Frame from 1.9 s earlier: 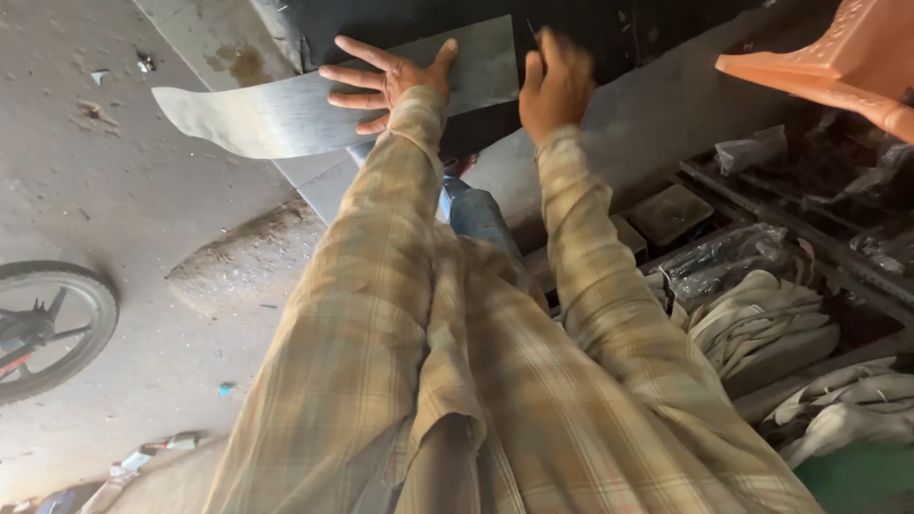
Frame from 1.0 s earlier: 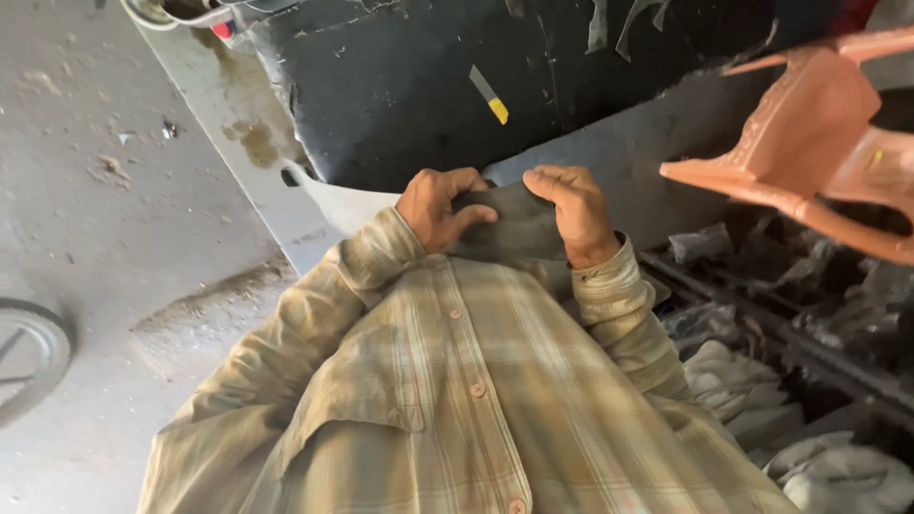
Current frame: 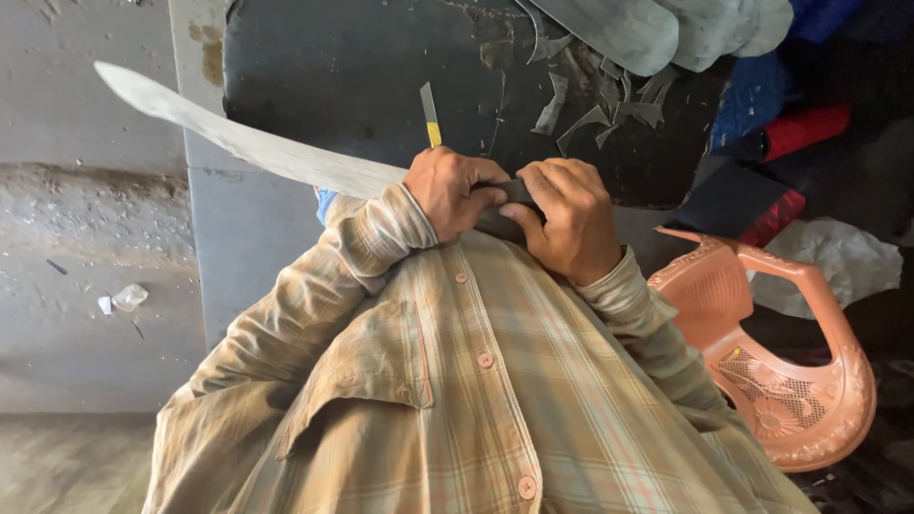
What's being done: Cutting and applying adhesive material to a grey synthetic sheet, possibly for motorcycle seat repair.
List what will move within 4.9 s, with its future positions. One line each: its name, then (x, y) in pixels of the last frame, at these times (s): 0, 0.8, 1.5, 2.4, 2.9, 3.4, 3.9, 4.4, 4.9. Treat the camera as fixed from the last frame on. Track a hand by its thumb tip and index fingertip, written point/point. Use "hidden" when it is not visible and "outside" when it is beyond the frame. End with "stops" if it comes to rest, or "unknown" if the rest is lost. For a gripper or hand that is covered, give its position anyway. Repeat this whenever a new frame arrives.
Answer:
long grey synthetic strip: (321, 168) (314, 174) (310, 163) (310, 150) (314, 156) (314, 160) (300, 170) (326, 156) (337, 174)
left hand: (497, 192)/(502, 182) (496, 183)/(493, 168) (477, 168)/(463, 159) (487, 174)/(476, 171) (494, 162)/(473, 154) (501, 158)/(484, 138) (479, 147)/(473, 154) (498, 163)/(481, 145) (510, 146)/(481, 151)
right hand: (501, 209)/(523, 176) (504, 194)/(516, 159) (497, 175)/(501, 162) (485, 189)/(491, 172) (508, 151)/(519, 141) (514, 145)/(515, 134) (501, 151)/(498, 150) (526, 118)/(524, 117) (501, 164)/(550, 108)

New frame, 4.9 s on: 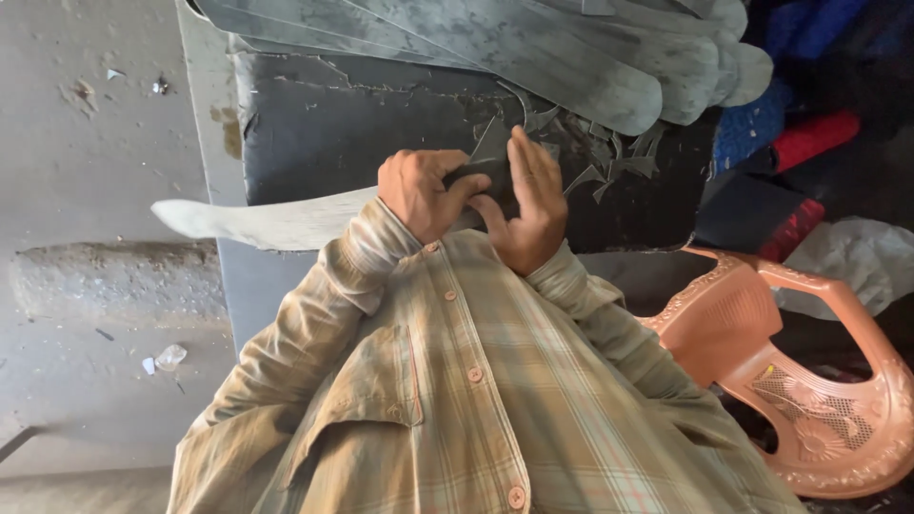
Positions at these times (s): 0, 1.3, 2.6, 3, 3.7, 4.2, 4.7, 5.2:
long grey synthetic strip: (331, 218) (351, 229) (351, 228) (337, 232) (326, 216) (327, 222) (433, 234) (431, 221)
left hand: (484, 178)/(460, 185) (480, 197)/(471, 191) (499, 210)/(475, 212) (483, 194)/(475, 198) (502, 199)/(484, 173) (502, 210)/(463, 159) (492, 184)/(451, 160) (483, 172)/(441, 161)
right hand: (478, 195)/(514, 141) (483, 204)/(519, 155) (544, 198)/(535, 188) (514, 210)/(519, 210) (523, 225)/(537, 219) (522, 232)/(523, 219) (513, 226)/(514, 216) (515, 173)/(526, 161)

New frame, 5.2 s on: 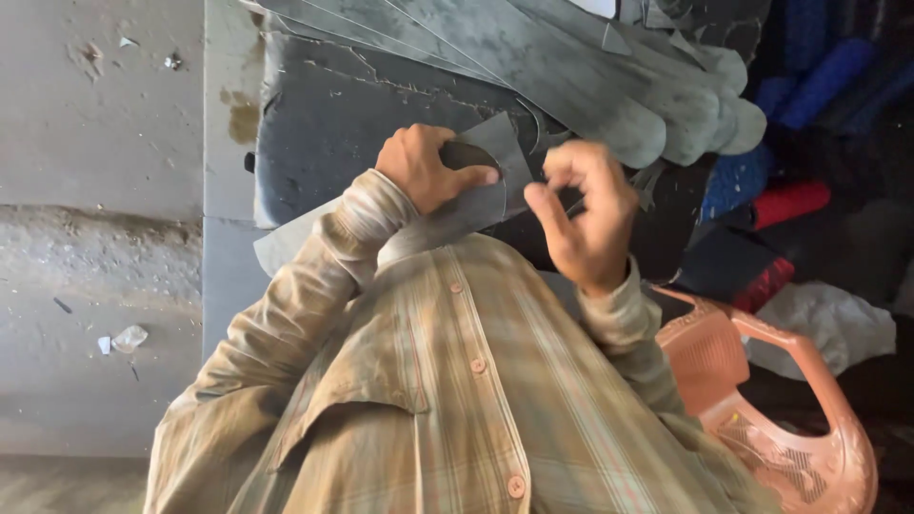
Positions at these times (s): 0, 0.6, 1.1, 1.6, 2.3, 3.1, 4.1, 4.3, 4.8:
long grey synthetic strip: (436, 218) (428, 257) (423, 214) (392, 182) (252, 231) (263, 238) (371, 178) (376, 168) (374, 179)
cutter blade with yellow grip: hidden hidden hidden (440, 195) (442, 132) (434, 150) (447, 165) (457, 157) (459, 156)
grey sheet offcut: hidden (535, 133) (564, 136) (557, 155) stops
left hand: (493, 177)/(452, 163) (495, 207)/(484, 213) (440, 145)/(397, 157) (398, 126)/(382, 133) (422, 168)/(411, 174) (430, 182)/(420, 188) (384, 129)/(359, 148) (392, 121)/(369, 140) (397, 130)/(383, 152)
right hand: (529, 175)/(540, 166) (521, 143)/(522, 141) (552, 147)/(572, 130) (447, 213)/(458, 209) (457, 155)/(448, 157) (454, 153)/(444, 172) (455, 161)/(451, 171) (466, 151)/(462, 163) (480, 142)/(473, 148)

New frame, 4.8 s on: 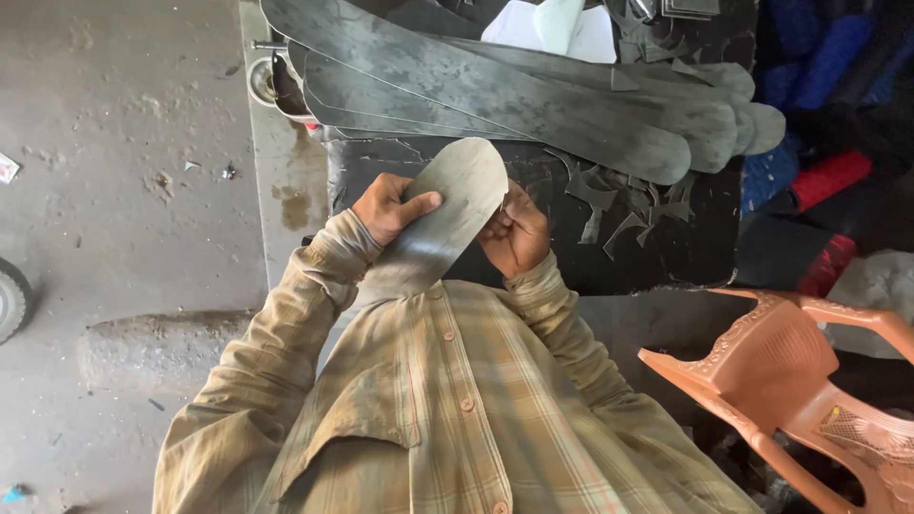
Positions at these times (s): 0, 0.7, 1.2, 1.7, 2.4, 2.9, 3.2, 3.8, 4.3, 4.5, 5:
long grey synthetic strip: (424, 243) (411, 241) (403, 239) (437, 228) (494, 274) (459, 308) (389, 271) (399, 266) (385, 263) stops
cutter blade with yellow grip: (495, 211) (497, 211) (489, 230) (543, 184) (663, 124) (586, 253) (580, 293) (564, 275) (549, 300) (558, 255) (555, 259)
left hand: (439, 199)/(428, 218) (427, 195)/(408, 214) (418, 200)/(400, 214) (453, 168)/(441, 193) (501, 238)/(451, 242) (498, 274)/(465, 277) (509, 292)/(496, 264) (554, 265)/(520, 278) (527, 219)/(497, 243) (524, 214)/(491, 242) (532, 223)/(500, 247)
right hand: (512, 196)/(506, 202) (512, 199)/(505, 192) (495, 240)/(545, 175) (537, 180)/(543, 186) (653, 141)/(659, 137) (588, 252)/(586, 248) (580, 287)/(570, 290) (581, 269)/(571, 265) (561, 292)/(557, 292) (574, 257)/(565, 246) (569, 268)/(563, 261)

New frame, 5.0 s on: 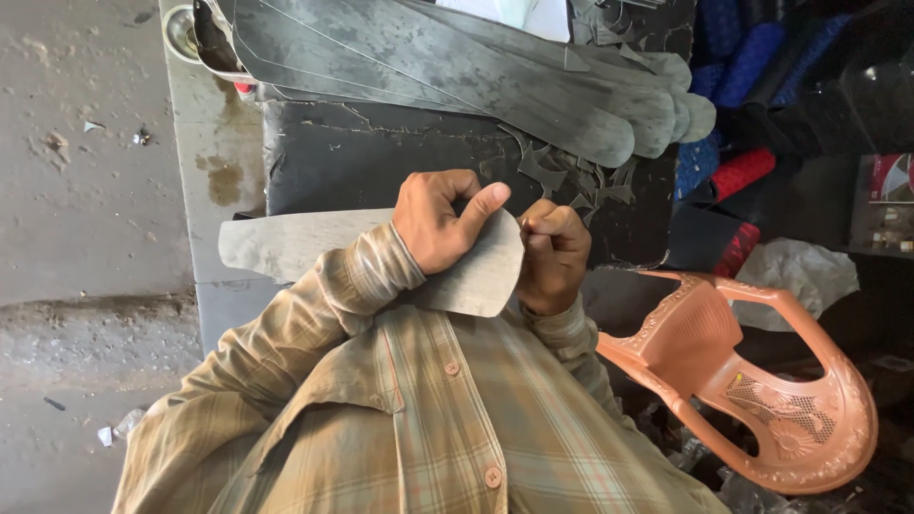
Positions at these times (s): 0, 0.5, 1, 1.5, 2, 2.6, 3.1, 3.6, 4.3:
long grey synthetic strip: (343, 236) (420, 247) (325, 246) (427, 241) (438, 238) (422, 252) (431, 236) (428, 224) (329, 206)
cutter blade with yellow grip: (524, 228) (500, 245) (504, 213) (503, 189) (489, 224) (475, 161) (457, 244) (489, 182) (505, 166)
left hand: (503, 190)/(469, 217) (467, 131)/(439, 175) (488, 146)/(457, 190) (478, 122)/(456, 172) (473, 126)/(456, 171) (483, 131)/(486, 164) (467, 124)/(452, 175) (459, 88)/(436, 142) (478, 132)/(444, 171)
right hand: (538, 237)/(532, 231) (528, 241)/(523, 239) (515, 211)/(511, 214) (519, 192)/(515, 195) (498, 220)/(499, 228) (495, 165)/(492, 170) (472, 233)/(478, 242) (504, 167)/(506, 170) (520, 157)/(521, 152)

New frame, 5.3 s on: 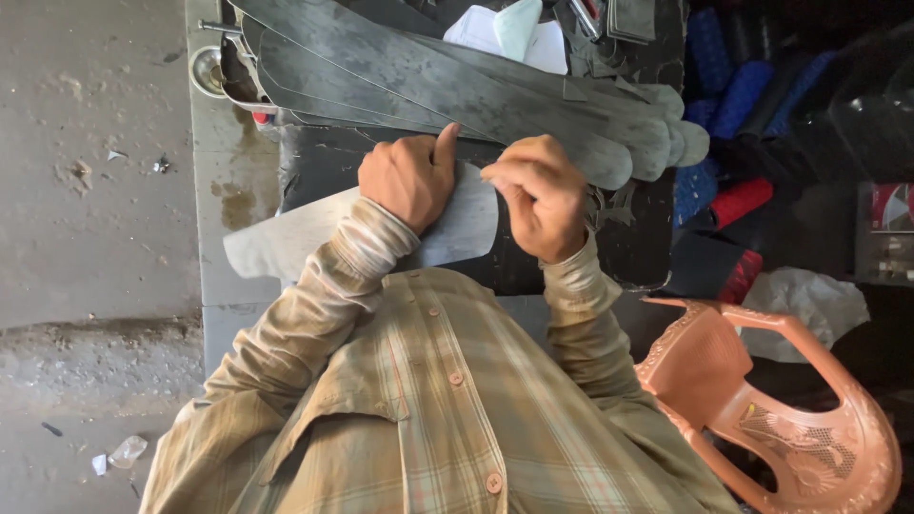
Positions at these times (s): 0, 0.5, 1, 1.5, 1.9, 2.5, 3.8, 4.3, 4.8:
long grey synthetic strip: (336, 226) (407, 231) (336, 248) (333, 249) (417, 223) (428, 215) (524, 247) (516, 253) (459, 146)
cutter blade with yellow grip: (488, 178) (518, 203) (465, 153) (465, 164) (466, 173) (483, 206) (707, 313) (694, 296) (681, 234)
left hand: (454, 128)/(431, 168) (430, 92)/(409, 150) (435, 134)/(431, 120) (418, 136)/(403, 134) (422, 103)/(407, 115) (437, 93)/(407, 100) (348, 266)/(316, 263) (341, 238)/(339, 238) unknown
right hand: (504, 169)/(498, 166) (521, 204)/(518, 196) (468, 168)/(463, 161) (463, 260)/(453, 263) (475, 174)/(474, 167) (500, 205)/(490, 200) (734, 294)/(729, 304) (711, 270)/(701, 273) (700, 215)/(697, 215)

